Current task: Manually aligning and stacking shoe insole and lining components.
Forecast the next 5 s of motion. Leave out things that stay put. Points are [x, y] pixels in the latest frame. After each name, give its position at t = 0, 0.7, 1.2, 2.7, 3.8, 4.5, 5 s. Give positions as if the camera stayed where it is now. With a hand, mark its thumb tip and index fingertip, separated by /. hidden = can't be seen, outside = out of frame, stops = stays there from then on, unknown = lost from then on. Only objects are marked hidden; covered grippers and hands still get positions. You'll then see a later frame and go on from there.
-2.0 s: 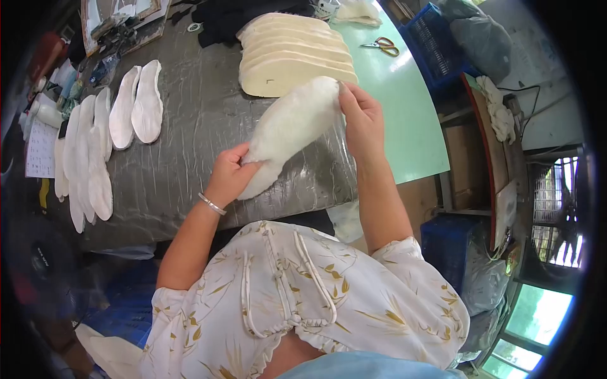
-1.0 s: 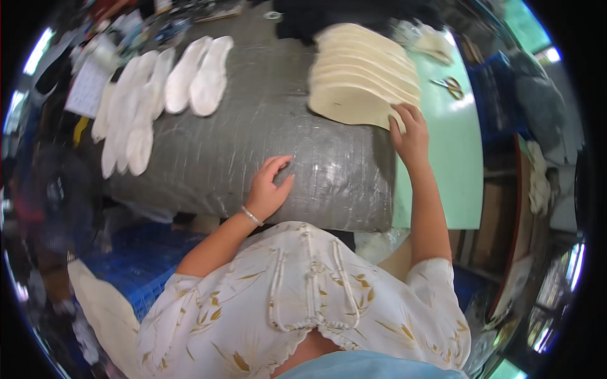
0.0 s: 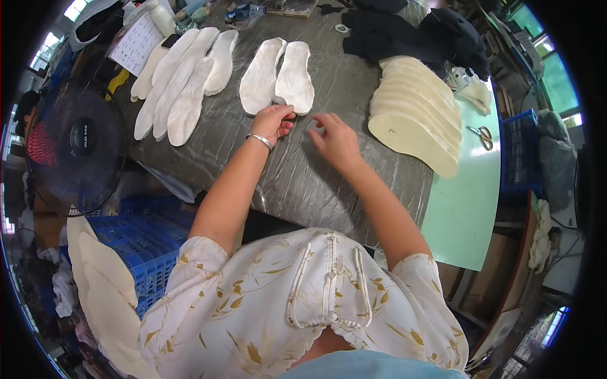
white fleece lining: [296, 78] [301, 67] [321, 90] [338, 171] [346, 190] stops
white fleece lining: [261, 76] [261, 72] [279, 67] [268, 81] stops
flat beige insole: hidden hidden hidden hidden hidden [109, 304] [47, 281]
left hand: [291, 106]/[290, 109] [273, 110]/[271, 106] [271, 96]/[267, 94] [274, 154]/[272, 148] [142, 281]/[127, 281] [102, 309]/[100, 309] unknown
right hand: [312, 132]/[315, 119] [328, 59]/[330, 60] [348, 130]/[348, 126] [396, 191]/[389, 194] [382, 155]/[381, 152] [363, 157]/[360, 152] [364, 165]/[363, 160]

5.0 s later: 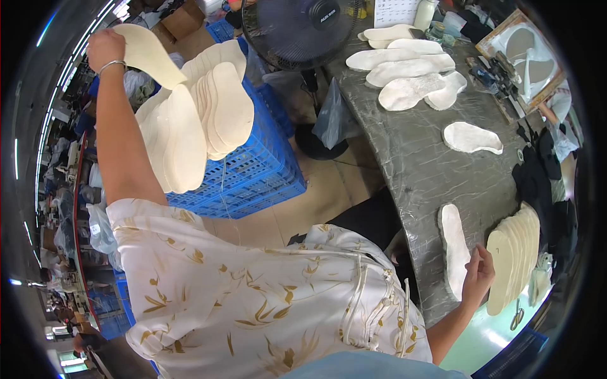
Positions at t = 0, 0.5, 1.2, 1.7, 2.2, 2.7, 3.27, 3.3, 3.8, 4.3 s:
flat beige insole: [148, 54] outside [536, 269] [480, 279] [458, 272] [455, 265] [452, 263] [452, 262] [449, 260] [445, 261]
left hand: [112, 29]/[109, 33] outside [469, 231]/[473, 228] [452, 226]/[455, 226] [437, 222]/[435, 222] [434, 217]/[431, 217] [433, 215]/[430, 216] stops
right hand: [476, 251]/[476, 248] [486, 218]/[497, 205] unknown

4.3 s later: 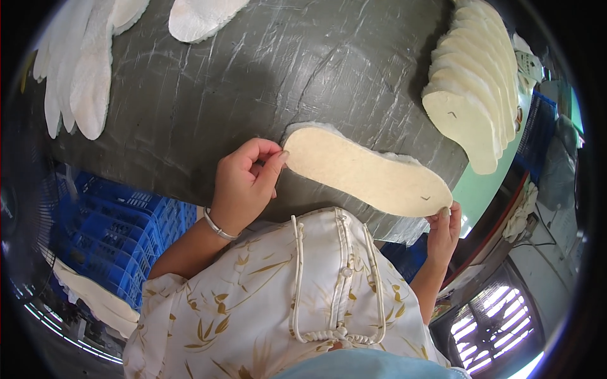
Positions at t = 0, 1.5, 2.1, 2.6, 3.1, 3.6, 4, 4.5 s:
white fleece lining: [387, 156] [387, 156] [387, 156] [362, 198] [386, 203] [383, 232] [396, 268] [414, 270]
flat beige insole: [368, 174] [360, 178] [356, 175] [385, 178] [438, 210] [458, 285] [470, 319] [473, 296]
left hand: [283, 158]/[282, 159] [244, 145]/[240, 146] [239, 139]/[237, 143] [366, 211]/[385, 194] [418, 219]/[423, 211] [416, 299]/[424, 274] [449, 321]/[452, 295] [481, 276]/[485, 238]
right hand: [446, 209]/[442, 203] [419, 206]/[418, 202] [413, 200]/[412, 201] [426, 194]/[422, 198] [450, 218]/[449, 206] [453, 278]/[466, 299] [458, 321]/[466, 336] [457, 310]/[465, 337]

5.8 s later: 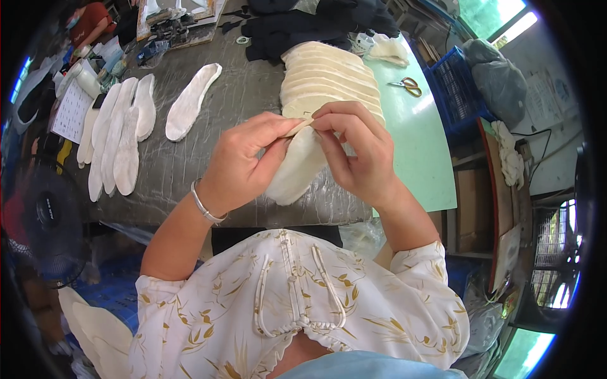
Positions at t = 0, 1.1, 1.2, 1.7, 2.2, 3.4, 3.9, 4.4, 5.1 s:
white fleece lining: [298, 168] [276, 164] [276, 164] [273, 167] [266, 151] [271, 157] [289, 154] [279, 158] [265, 169]
flat beige insole: [298, 128] [287, 128] [287, 128] [285, 127] [286, 119] [286, 122] [294, 112] [288, 135] [280, 152]
left hand: [282, 141]/[301, 124] [261, 141]/[272, 125] [262, 143]/[274, 126] [262, 132]/[271, 122] [251, 125]/[260, 108] [248, 119]/[258, 106] [295, 129]/[297, 99] [261, 162]/[269, 146] [258, 168]/[268, 155]
right hand: [318, 134]/[323, 126] [314, 144]/[316, 139] [313, 144]/[315, 138] [302, 144]/[307, 140] [313, 150]/[317, 139] [316, 149]/[304, 136] [318, 129]/[315, 120] [348, 141]/[344, 124] [302, 162]/[302, 154]

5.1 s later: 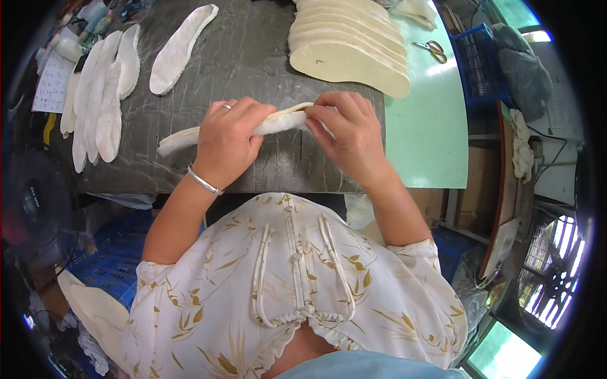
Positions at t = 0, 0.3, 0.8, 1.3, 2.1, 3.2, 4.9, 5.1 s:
white fleece lining: [266, 126] [276, 132] [284, 138] [282, 146] [296, 141] [264, 159] [220, 104] [204, 81]
flat beige insole: [286, 110] [292, 116] [299, 114] [298, 129] [309, 135] [263, 152] [231, 80] [223, 73]
left hand: [257, 127]/[271, 112] [268, 131]/[285, 111] [270, 135]/[287, 111] [271, 142]/[286, 131] [289, 141]/[299, 133] [240, 159]/[232, 135] [217, 115]/[167, 64] [229, 122]/[204, 77]
right hand: [313, 123]/[314, 115] [311, 130]/[315, 124] [312, 135]/[314, 129] [319, 134]/[321, 131] [319, 148]/[320, 132] [320, 153]/[316, 147] [262, 101]/[248, 83] [242, 113]/[231, 87]

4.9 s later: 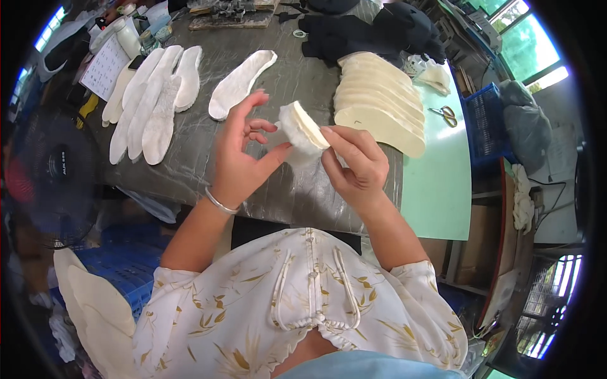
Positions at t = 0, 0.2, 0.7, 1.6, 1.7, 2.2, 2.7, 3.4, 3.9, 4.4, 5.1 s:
white fleece lining: [298, 140] [287, 120] [292, 114] [283, 137] [284, 137] [325, 108] [335, 105] [298, 110] [322, 154] [295, 146] [297, 183]
flat beige insole: [309, 124] [303, 117] [306, 149] [305, 154] [306, 153] [309, 154] [309, 151] [297, 148] [309, 113] [277, 102] [293, 113]
left hand: [289, 148]/[261, 96] [301, 156]/[285, 116] [289, 141]/[293, 116] [300, 114]/[303, 125] [303, 110]/[306, 120] [317, 106]/[306, 119] [327, 101]/[315, 113] [301, 64]/[300, 84] [312, 135]/[296, 95] [254, 95]/[256, 83] [270, 93]/[269, 86]
right hand: [326, 145]/[325, 129] [309, 151]/[311, 130] [319, 136]/[325, 115] [320, 137]/[321, 112] [322, 134]/[320, 107] [332, 132]/[327, 119] [338, 129]/[338, 108] [321, 171]/[323, 166] [324, 102]/[321, 88] [332, 136]/[333, 102] [326, 170]/[320, 153]

